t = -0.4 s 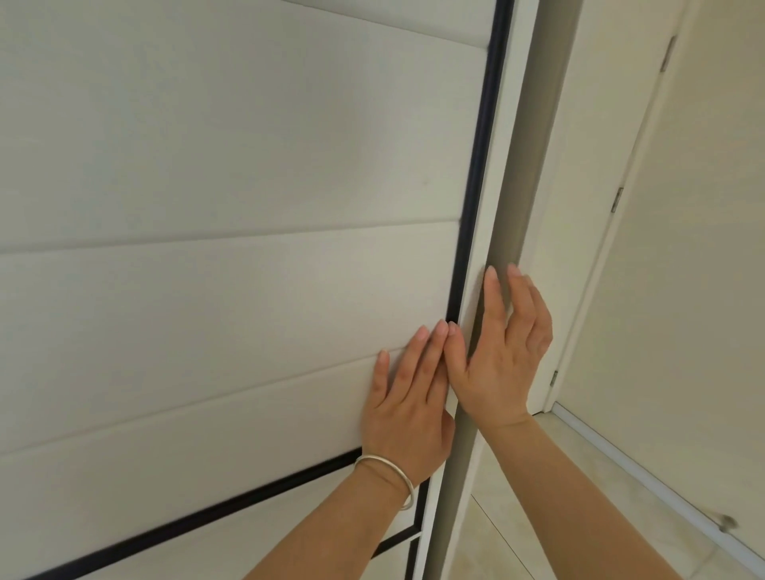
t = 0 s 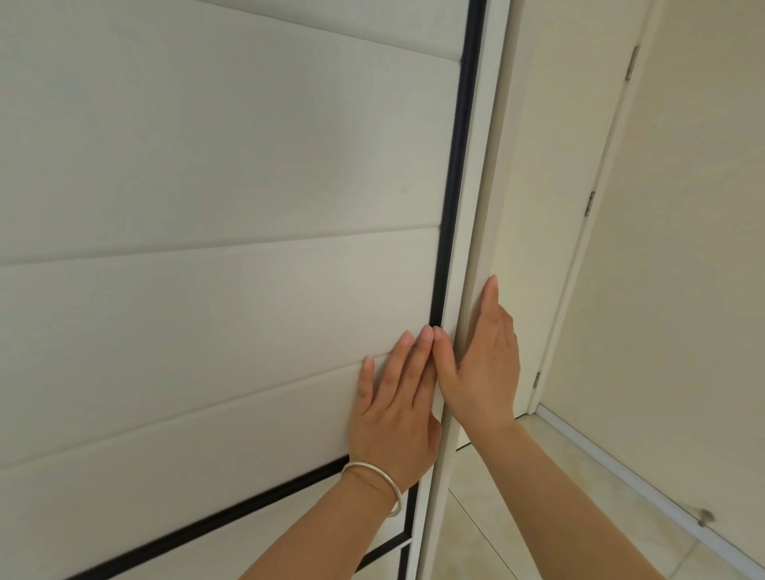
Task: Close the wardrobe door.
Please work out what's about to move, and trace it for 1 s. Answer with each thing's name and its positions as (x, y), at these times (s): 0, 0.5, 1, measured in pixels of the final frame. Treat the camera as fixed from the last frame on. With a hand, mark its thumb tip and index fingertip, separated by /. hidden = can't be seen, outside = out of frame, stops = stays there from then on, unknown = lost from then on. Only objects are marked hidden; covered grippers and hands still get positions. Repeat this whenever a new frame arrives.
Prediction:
white sliding wardrobe door with black trim: (237, 288) (238, 290) (217, 297)
left hand: (422, 404)/(427, 334) (425, 403)/(429, 334) (430, 444)/(447, 379)
right hand: (436, 322)/(493, 275) (440, 321)/(490, 275) (457, 318)/(493, 273)

